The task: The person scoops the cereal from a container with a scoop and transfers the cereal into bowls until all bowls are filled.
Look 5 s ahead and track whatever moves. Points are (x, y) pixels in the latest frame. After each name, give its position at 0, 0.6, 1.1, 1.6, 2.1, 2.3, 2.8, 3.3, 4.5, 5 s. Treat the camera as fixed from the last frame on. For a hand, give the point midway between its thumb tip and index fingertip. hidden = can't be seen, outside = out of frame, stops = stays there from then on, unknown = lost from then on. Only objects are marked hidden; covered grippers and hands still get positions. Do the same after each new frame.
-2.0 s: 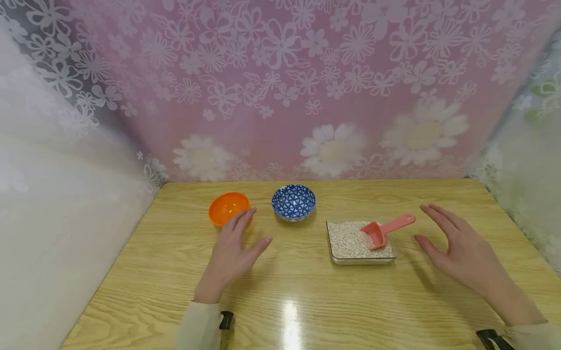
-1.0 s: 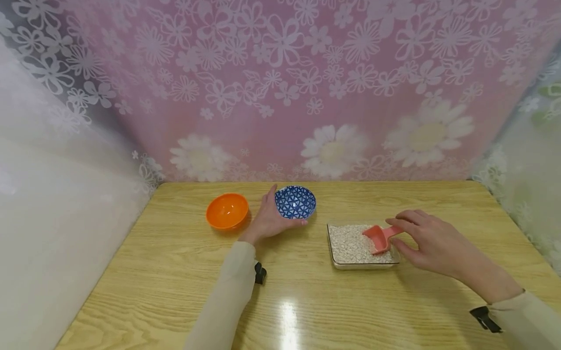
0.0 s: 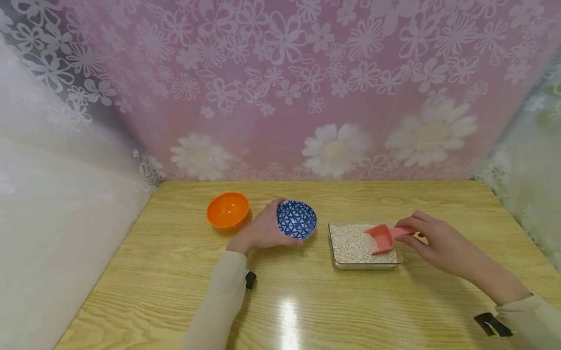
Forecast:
pink plastic scoop: (387, 236) (386, 237) (388, 237) (393, 237) (391, 237) (385, 238) (393, 237) (389, 237) (401, 231) (397, 228)
blue and white patterned bowl: (295, 221) (286, 236) stops
left hand: (299, 219) (307, 228) (350, 240) (353, 238) (358, 237) (358, 237) (359, 235) (361, 234) (359, 224) (311, 217)
right hand: (403, 237) (401, 237) (401, 239) (406, 238) (402, 241) (395, 242) (402, 239) (399, 238) (415, 234) (411, 232)

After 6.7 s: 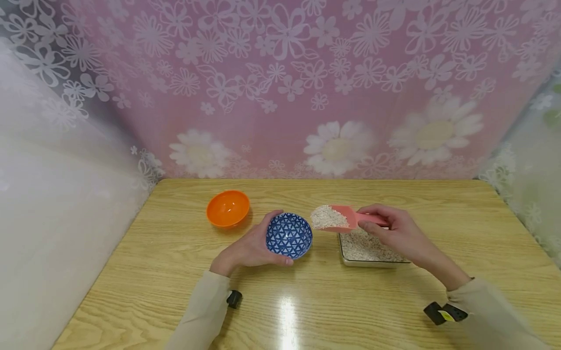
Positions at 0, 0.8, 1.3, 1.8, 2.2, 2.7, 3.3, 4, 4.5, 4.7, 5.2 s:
pink plastic scoop: (347, 219) (312, 223) (310, 225) (310, 224) (318, 220) (345, 219) (377, 230) (397, 235) (407, 230) stops
left hand: (294, 235) (294, 234) (294, 234) (293, 234) (293, 234) (304, 222) (340, 229) (368, 233) stops
right hand: (364, 220) (327, 224) (323, 225) (322, 221) (331, 220) (363, 220) (396, 229) (415, 233) (427, 230) (428, 227) (416, 225)

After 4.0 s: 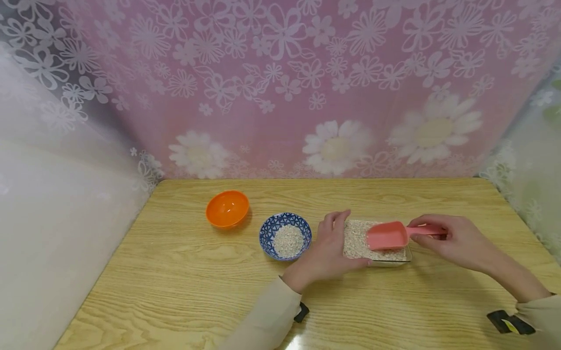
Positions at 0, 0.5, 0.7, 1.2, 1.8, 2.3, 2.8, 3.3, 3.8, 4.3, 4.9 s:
pink plastic scoop: (396, 234) (406, 229) (409, 228) (405, 227) (397, 233) (394, 236) (388, 237) (386, 237) (394, 235) (399, 232) (401, 227)
right hand: (414, 232) (426, 229) (427, 226) (415, 224) (409, 233) (404, 236) (397, 239) (396, 239) (404, 237) (416, 231) (415, 228)

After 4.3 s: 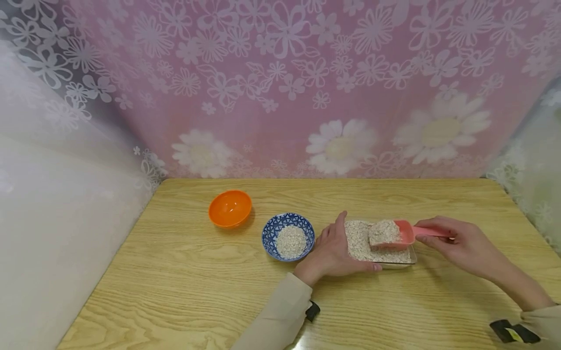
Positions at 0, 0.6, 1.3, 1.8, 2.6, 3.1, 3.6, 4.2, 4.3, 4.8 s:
pink plastic scoop: (404, 233) (405, 229) (400, 225) (383, 224) (331, 227) (313, 227) (307, 221) (310, 224) (310, 224) (319, 224)
left hand: (368, 235) (365, 220) (298, 227) (292, 234) stops
right hand: (421, 233) (421, 230) (415, 226) (399, 225) (347, 229) (326, 227) (318, 219) (322, 221) (323, 222) (333, 224)

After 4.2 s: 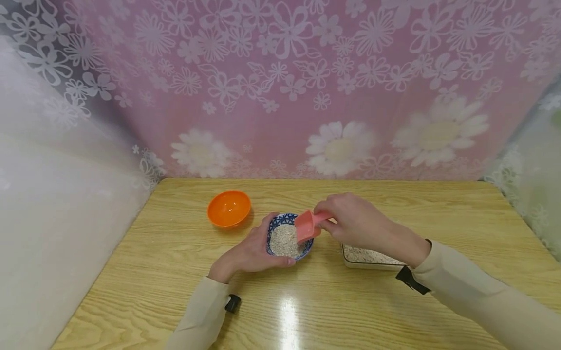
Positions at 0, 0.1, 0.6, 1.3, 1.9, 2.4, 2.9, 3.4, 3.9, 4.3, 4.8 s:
pink plastic scoop: (309, 225) (310, 224) (319, 224) (344, 226) (378, 231) (383, 243) (398, 241) (406, 236) (407, 234) (412, 229) (402, 231)
left hand: (292, 234) (292, 234) (291, 235) (293, 233) (316, 222) (342, 225) (368, 235) (371, 237) (366, 236) stops
right hand: (322, 222) (322, 222) (333, 224) (362, 228) (398, 232) (402, 242) (417, 239) (425, 234) (424, 232) (423, 225) (412, 228)

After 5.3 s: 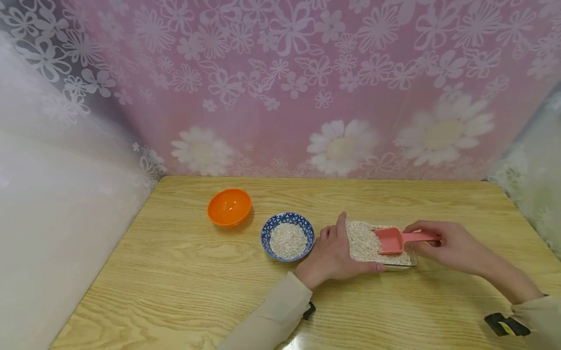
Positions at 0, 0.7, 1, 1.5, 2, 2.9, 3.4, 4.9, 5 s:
pink plastic scoop: (398, 239) (392, 242) (396, 240) (402, 233) (408, 227) (407, 224) (404, 225) (333, 223) (326, 224)
left hand: (369, 235) (368, 235) (368, 235) (369, 235) (368, 235) (365, 223) (311, 224) (291, 235) (291, 235)
right hand: (409, 239) (401, 245) (408, 241) (418, 232) (421, 229) (422, 227) (420, 227) (349, 223) (342, 224)

